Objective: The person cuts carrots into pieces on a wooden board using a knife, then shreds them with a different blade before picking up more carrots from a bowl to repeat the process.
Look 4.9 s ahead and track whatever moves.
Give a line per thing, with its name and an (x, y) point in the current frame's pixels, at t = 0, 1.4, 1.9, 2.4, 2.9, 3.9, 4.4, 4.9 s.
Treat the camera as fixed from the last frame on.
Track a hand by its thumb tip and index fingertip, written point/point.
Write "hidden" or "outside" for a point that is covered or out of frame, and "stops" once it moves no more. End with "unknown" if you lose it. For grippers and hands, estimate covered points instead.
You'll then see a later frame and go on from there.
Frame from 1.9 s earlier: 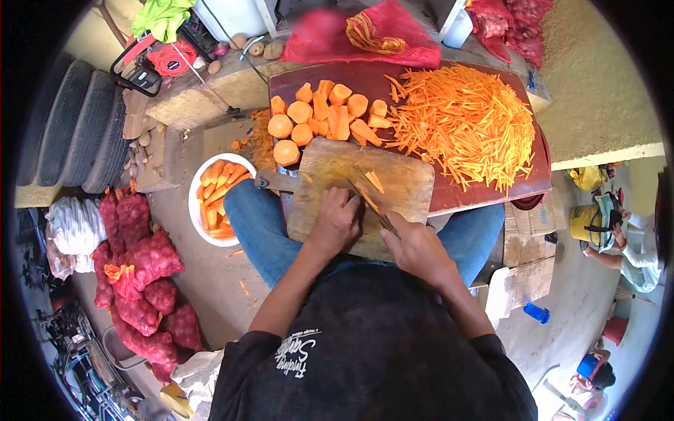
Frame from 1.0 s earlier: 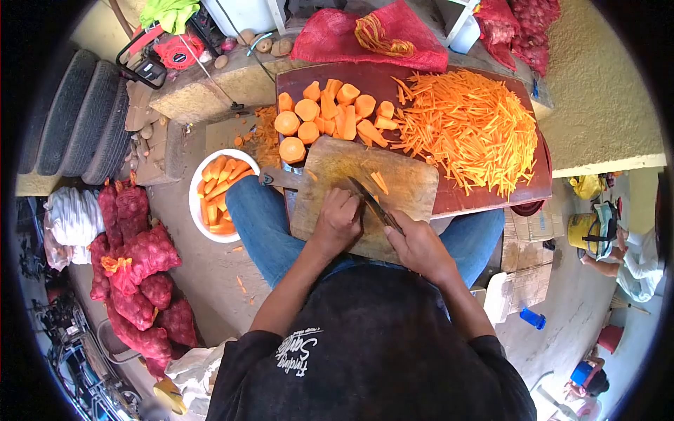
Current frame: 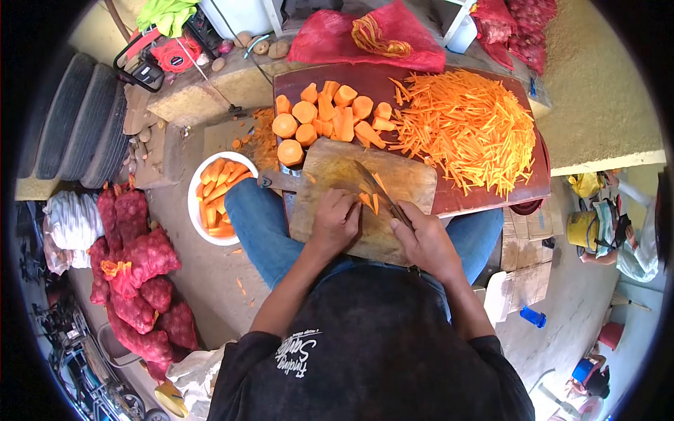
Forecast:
kitchen knife with wooden handle: (386, 200) (417, 191) (441, 198) (442, 200) (417, 212) (404, 206) (416, 198) (397, 203)
small bunch of carrot strips: (368, 200) hidden (416, 170) (431, 166) hidden hidden hidden hidden
flat carrot slab: hidden hidden hidden hidden hidden hidden (365, 149) (367, 193)
left hand: (358, 203)/(358, 200) (380, 197)/(374, 177) (415, 178)/(413, 133) (438, 177)/(434, 137) (381, 151)/(379, 133) (354, 135)/(348, 115) (352, 165)/(360, 149) (360, 205)/(361, 194)
right hand: (393, 224)/(395, 207) (421, 204)/(413, 204) (442, 222)/(434, 198) (442, 220)/(437, 200) (422, 234)/(425, 214) (414, 230)/(420, 213) (424, 218)/(432, 205) (407, 233)/(407, 203)

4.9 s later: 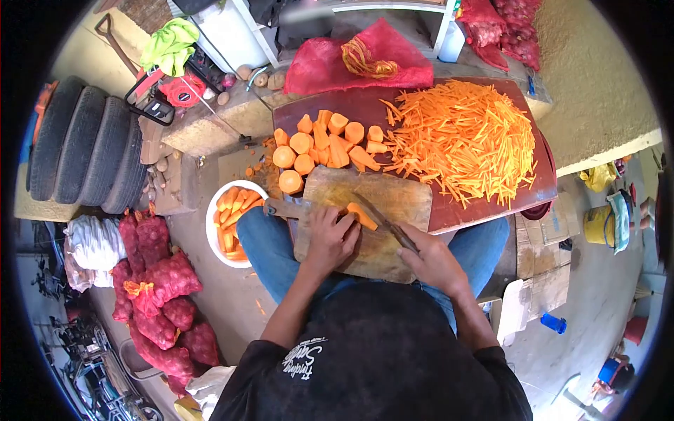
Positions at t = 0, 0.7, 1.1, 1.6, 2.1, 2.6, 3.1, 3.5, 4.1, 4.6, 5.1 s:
kitchen knife with wooden handle: (388, 224) (374, 224) (376, 226) (368, 223) (365, 221) (363, 221) (363, 218) (368, 225) stops
right hand: (399, 252)/(398, 223) (380, 247)/(380, 223) (383, 252)/(383, 224) (376, 248)/(376, 223) (374, 245)/(373, 223) (371, 242)/(369, 220) (372, 238)/(371, 217) (377, 247)/(377, 228) (374, 248)/(374, 228) (370, 241)/(370, 223) (371, 246)/(373, 226)

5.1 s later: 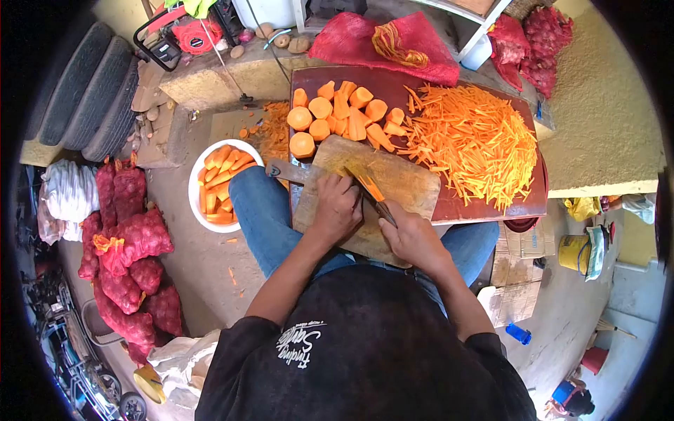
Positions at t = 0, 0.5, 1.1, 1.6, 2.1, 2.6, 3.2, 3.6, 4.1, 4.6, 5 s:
kitchen knife with wooden handle: (377, 203) (382, 201) (382, 206) (391, 201) (392, 206) (441, 173) (415, 194) (409, 197) stops
flat carrot slab: (372, 189) (373, 189) (375, 188) (378, 194) (371, 176) hidden hidden hidden hidden hidden hidden
thin carrot scrap: hidden hidden hidden hidden hidden (344, 177) (345, 162) (304, 118) hidden hidden hidden
left hand: (360, 197)/(359, 192) (362, 194)/(360, 192) (363, 194)/(361, 188) (364, 194)/(363, 188) (354, 188)/(352, 188) (350, 183)/(348, 177) (349, 164)/(347, 155) (319, 117)/(312, 108) (344, 129)/(341, 111) (326, 117)/(325, 96) (326, 112)/(324, 94)
right hand: (381, 224)/(385, 205) (390, 220)/(391, 205) (384, 225)/(390, 206) (396, 226)/(399, 208) (404, 226)/(404, 212) (445, 192)/(449, 180) (418, 216)/(423, 203) (409, 221)/(418, 211) stops

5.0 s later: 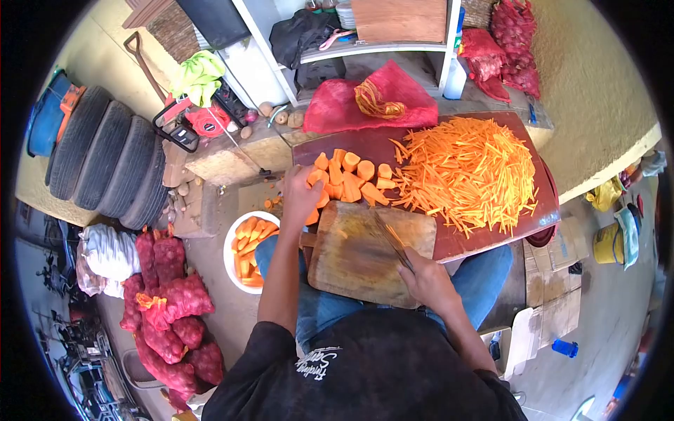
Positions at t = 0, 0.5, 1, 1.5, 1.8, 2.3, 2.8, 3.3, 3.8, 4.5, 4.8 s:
kitchen knife with wooden handle: (397, 245) (393, 249) (401, 253) (390, 257) (393, 263) (383, 250) (382, 253) (384, 255) (382, 254) (379, 253) (376, 252)
short carrot chunk: (384, 172) (385, 170) (362, 177) (376, 250) (371, 247) (371, 245) (370, 247) (369, 249) hidden hidden hidden
left hand: (321, 182)/(316, 167) (383, 178)/(386, 159) (366, 184)/(363, 169) (377, 255)/(373, 245) (373, 259)/(375, 246) (372, 257)/(374, 244) (372, 260)/(373, 249) (371, 258)/(372, 246) stops
right hand: (400, 269)/(406, 255) (397, 273)/(405, 255) (399, 271)/(406, 254) (400, 284)/(401, 265) (404, 292)/(404, 264) (392, 271)/(391, 246) (394, 281)/(393, 258) (395, 280)/(394, 253) (394, 284)/(395, 257) (391, 279)/(390, 254) (386, 275)/(384, 253)

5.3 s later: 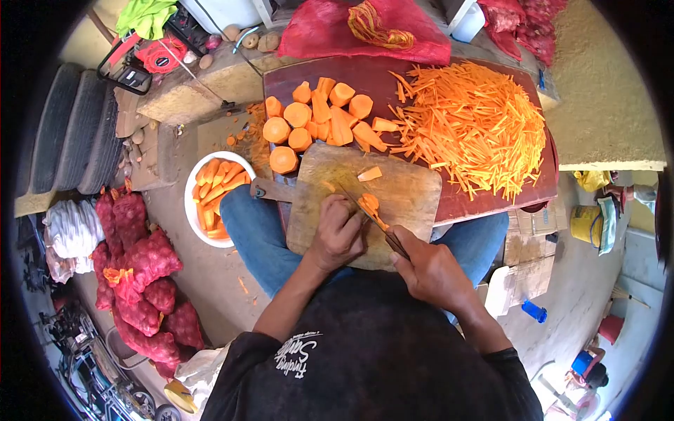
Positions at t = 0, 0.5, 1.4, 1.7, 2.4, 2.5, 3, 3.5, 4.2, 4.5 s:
kitchen knife with wooden handle: (379, 223) (380, 223) (375, 221) (376, 222) (408, 211) (410, 210) (416, 215) (441, 215) (439, 207) (448, 205)
short carrot chunk: hidden hidden hidden hidden (356, 153) (346, 176) (344, 176) hidden hidden hidden
small carrot wedge: (370, 174) (370, 174) (370, 174) (370, 174) (370, 174) (370, 174) (370, 174) (390, 174) (394, 192) (394, 192)
left hand: (361, 222)/(366, 212) (359, 222)/(364, 210) (359, 221)/(364, 215) (361, 220)/(365, 211) (359, 160)/(354, 141) (350, 142)/(343, 123) (342, 188)/(343, 167) (381, 187)/(384, 173) (403, 223)/(404, 212) (389, 216)/(392, 205)
right hand: (394, 258)/(391, 228) (394, 256)/(391, 225) (386, 254)/(386, 225) (387, 250)/(388, 223) (413, 233)/(410, 215) (415, 233)/(411, 214) (421, 236)/(416, 222) (452, 226)/(437, 225) (455, 223)/(432, 223) (463, 229)/(439, 220)

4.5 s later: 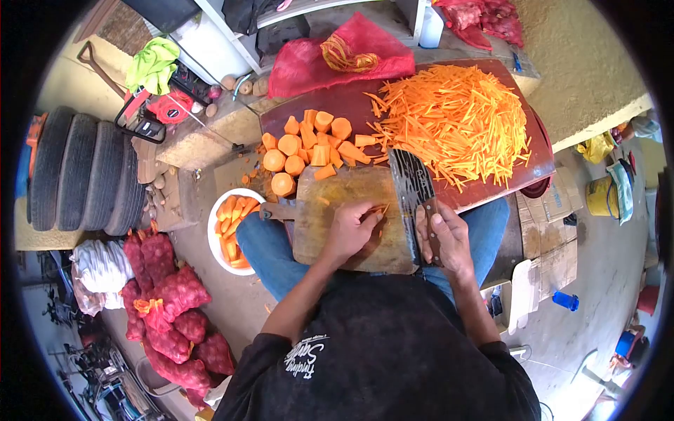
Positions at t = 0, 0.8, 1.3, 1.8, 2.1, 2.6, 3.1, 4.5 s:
kitchen knife with wooden handle: (420, 194) (441, 166) (372, 227) (422, 163) (408, 196) (405, 208) (410, 207) (387, 236)
narrow tapered carrot piece: (365, 140) (365, 140) (365, 140) (365, 140) (365, 140) (365, 140) (365, 136) (360, 214)
small carrot wedge: (325, 173) (325, 173) (325, 173) (325, 173) (342, 172) hidden hidden hidden
left hand: (378, 217)/(379, 208) (320, 206)/(316, 187) (316, 203)/(316, 193) (324, 206)/(321, 198) (348, 179)/(343, 164) (332, 169)/(329, 156) (363, 148)/(371, 135) (362, 230)/(363, 217)
right hand: (437, 211)/(418, 210) (447, 184)/(443, 174) (386, 242)/(377, 234) (428, 173)/(423, 172) (420, 212)/(413, 206) (416, 223)/(408, 216) (421, 221)/(416, 226) (405, 271)/(403, 244)

